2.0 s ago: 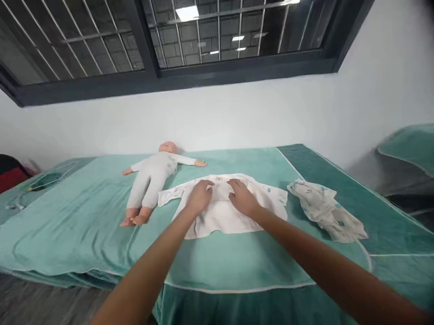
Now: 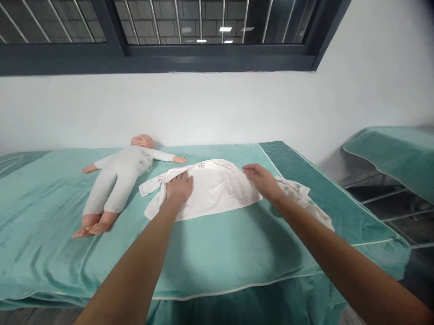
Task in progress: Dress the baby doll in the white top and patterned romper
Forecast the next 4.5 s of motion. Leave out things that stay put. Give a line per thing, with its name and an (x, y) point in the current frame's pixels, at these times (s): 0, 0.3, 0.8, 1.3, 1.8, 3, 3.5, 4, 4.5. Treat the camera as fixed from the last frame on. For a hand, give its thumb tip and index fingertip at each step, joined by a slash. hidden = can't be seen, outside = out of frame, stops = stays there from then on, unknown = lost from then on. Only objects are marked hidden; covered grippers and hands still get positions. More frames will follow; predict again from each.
white long-sleeved baby top: (209, 188) (209, 188) (208, 191) (207, 190) (207, 189) (200, 190) stops
left hand: (191, 177)/(188, 172) (190, 177)/(188, 172) (190, 175)/(188, 171) (189, 174)/(188, 170) (189, 174)/(188, 173) (213, 163)/(209, 160) (215, 168)/(212, 160) unknown
right hand: (248, 174)/(243, 170) (249, 179)/(254, 181) (257, 156)/(260, 155) (255, 163)/(258, 163) (248, 163)/(246, 158) (226, 189)/(217, 175) (224, 197)/(225, 195) (236, 183)/(235, 183) (244, 192)/(244, 182)

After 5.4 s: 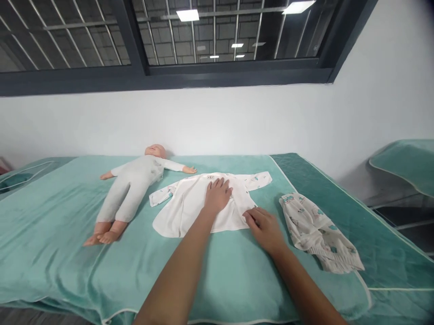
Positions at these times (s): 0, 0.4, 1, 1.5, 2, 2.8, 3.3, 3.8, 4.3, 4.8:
left hand: (231, 189)/(230, 182) (187, 213)/(189, 201) (178, 224)/(182, 221) (178, 223)/(182, 216) (181, 226)/(187, 218) (183, 230)/(190, 224) (184, 235)/(190, 233) (187, 235)/(189, 240) (186, 233)/(187, 240) (184, 231)/(185, 239)
right hand: (246, 214)/(244, 222) (248, 214)/(246, 219) (172, 198)/(179, 185) (186, 185)/(185, 185) (184, 179)/(182, 180) (195, 188)/(197, 180) (211, 199)/(214, 191) (229, 222)/(234, 227) (227, 222)/(233, 227) (216, 197)/(223, 186)

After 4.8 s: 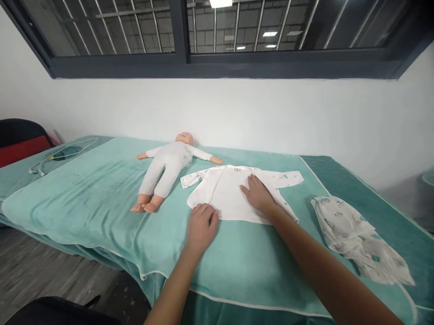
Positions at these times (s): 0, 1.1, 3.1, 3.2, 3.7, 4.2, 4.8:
baby doll: (172, 158) (172, 158) (172, 156) (179, 157) (246, 170) (248, 176) (249, 183)
left hand: (216, 211)/(216, 218) (217, 211)/(217, 218) (165, 155)/(169, 163) (169, 151)/(174, 159) (240, 169)/(239, 170) unknown

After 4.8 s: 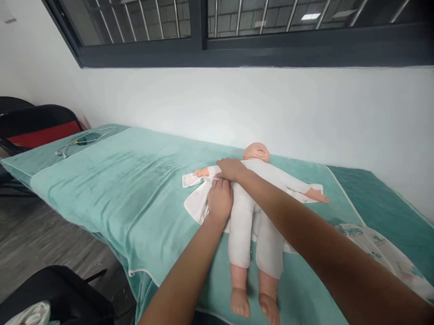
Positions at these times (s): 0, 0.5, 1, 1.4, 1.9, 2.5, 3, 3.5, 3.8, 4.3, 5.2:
white long-sleeved baby top: (241, 204) (239, 204) (238, 203) (238, 202) (238, 203) (241, 204) (247, 204) (251, 201) (249, 201) (247, 200) (252, 198)
left hand: (227, 186)/(231, 185) (212, 176)/(214, 177) unknown
right hand: (217, 175)/(219, 170) (217, 172)/(223, 168) (217, 174)/(228, 174) (218, 174)/(226, 173) (225, 174)/(223, 169) (267, 166)/(269, 160) (281, 171)/(282, 168) (278, 172)/(277, 164) (272, 175)/(270, 167) stops

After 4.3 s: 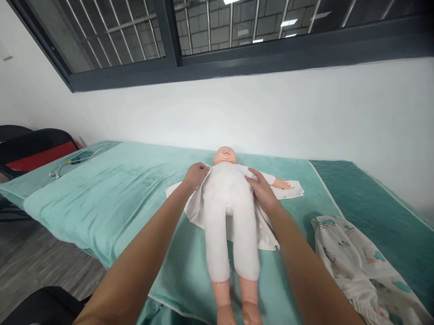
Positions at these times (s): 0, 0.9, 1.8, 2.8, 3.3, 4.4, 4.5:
left hand: (209, 168)/(206, 174) (223, 171)/(231, 169) (200, 209)/(200, 200) (211, 210)/(220, 206) (198, 210)/(201, 205) (170, 191)/(176, 179) (172, 193)/(178, 179)

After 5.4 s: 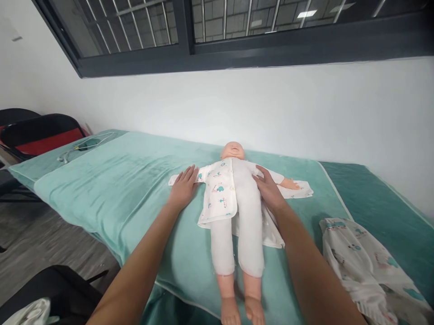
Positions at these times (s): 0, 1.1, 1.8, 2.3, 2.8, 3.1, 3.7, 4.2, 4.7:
baby doll: (235, 187) (235, 187) (231, 187) (227, 185) (224, 183) (223, 184) (223, 186) (227, 190) (227, 190)
white long-sleeved baby top: (231, 193) (231, 193) (231, 193) (240, 194) (239, 191) (241, 190) (239, 188) (231, 188) (228, 187)
left hand: (198, 183)/(199, 169) (231, 169)/(231, 161) (262, 179)/(262, 175) (264, 174)/(270, 169) (256, 172)/(263, 170) (251, 177)/(256, 176) (262, 174)/(263, 165) (231, 159)/(237, 159) (213, 209)/(213, 199)
right hand: (251, 176)/(255, 165) (244, 175)/(250, 165) (284, 171)/(289, 170) (298, 178)/(303, 176) (282, 174)/(283, 180) (299, 167)/(306, 180) (271, 168)/(266, 164) (254, 180)/(244, 170) (255, 173)/(252, 168)

